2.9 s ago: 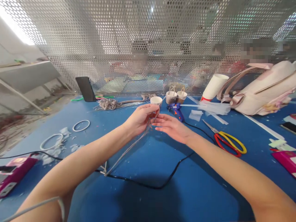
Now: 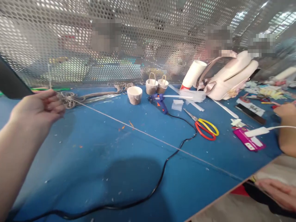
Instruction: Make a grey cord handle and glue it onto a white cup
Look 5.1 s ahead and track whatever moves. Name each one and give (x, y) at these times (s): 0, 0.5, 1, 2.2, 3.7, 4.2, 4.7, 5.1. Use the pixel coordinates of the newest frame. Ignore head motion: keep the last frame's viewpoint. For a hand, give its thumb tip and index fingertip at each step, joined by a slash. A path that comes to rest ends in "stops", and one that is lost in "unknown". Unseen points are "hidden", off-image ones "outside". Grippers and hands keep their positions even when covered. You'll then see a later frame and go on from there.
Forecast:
grey cord: hidden (111, 155) (136, 125) (140, 128) stops
blue hot glue gun: (159, 101) (159, 101) (157, 101) (162, 127) (163, 139) (161, 141) (165, 135) (163, 136)

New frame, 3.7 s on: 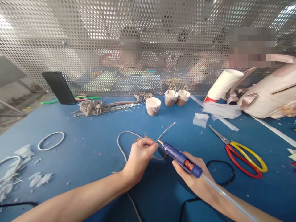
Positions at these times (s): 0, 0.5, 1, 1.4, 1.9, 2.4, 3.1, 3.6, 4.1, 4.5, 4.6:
blue hot glue gun: (181, 159) (180, 162) (185, 155) (183, 157) (185, 155) (186, 155) (183, 159) (181, 162) (184, 160) (197, 142) (196, 135)
right hand: (174, 162)/(181, 171) (175, 162)/(181, 170) (177, 158)/(183, 166) (177, 158)/(183, 167) (178, 157)/(184, 167) (178, 157)/(183, 166) (175, 162)/(183, 171) (175, 163)/(183, 171) (176, 162)/(184, 172) (186, 145)/(185, 153) (185, 139)/(183, 146)

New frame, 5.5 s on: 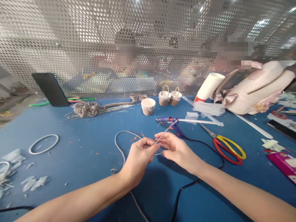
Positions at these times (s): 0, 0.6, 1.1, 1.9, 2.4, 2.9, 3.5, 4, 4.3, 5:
right hand: (165, 154)/(160, 140) (165, 144)/(160, 147) (164, 145)/(160, 148) (164, 143)/(162, 146) (164, 144)/(162, 147) (165, 143)/(162, 147) (165, 142)/(163, 146) (164, 143)/(162, 147) (164, 142)/(161, 147) (161, 143)/(158, 148)

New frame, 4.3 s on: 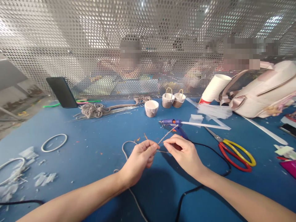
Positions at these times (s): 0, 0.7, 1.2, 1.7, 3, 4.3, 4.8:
grey cord: (158, 144) (156, 146) (157, 150) stops
left hand: (159, 144)/(155, 152) (160, 147)/(156, 155) (162, 152)/(155, 156) (159, 151)/(156, 159) stops
right hand: (166, 144)/(163, 149) (163, 145)/(160, 150) (164, 149)/(161, 154) stops

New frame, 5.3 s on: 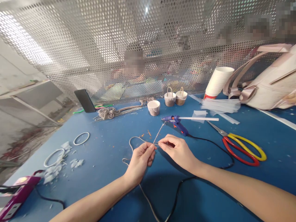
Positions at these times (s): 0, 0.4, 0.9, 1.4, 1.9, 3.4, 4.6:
blue hot glue gun: (174, 122) (174, 122) (174, 122) (174, 122) (174, 122) (184, 153) (183, 153)
left hand: (155, 144)/(156, 151) (155, 145)/(154, 151) (152, 144)/(153, 148) (151, 144)/(150, 149) (154, 143)/(152, 148) (159, 142)/(159, 149) (159, 142)/(159, 149)
right hand: (161, 143)/(158, 148) (159, 145)/(157, 149) (159, 146)/(156, 150) (160, 146)/(158, 150) (158, 147)/(155, 152) (178, 157)/(182, 162) (177, 157)/(181, 162)

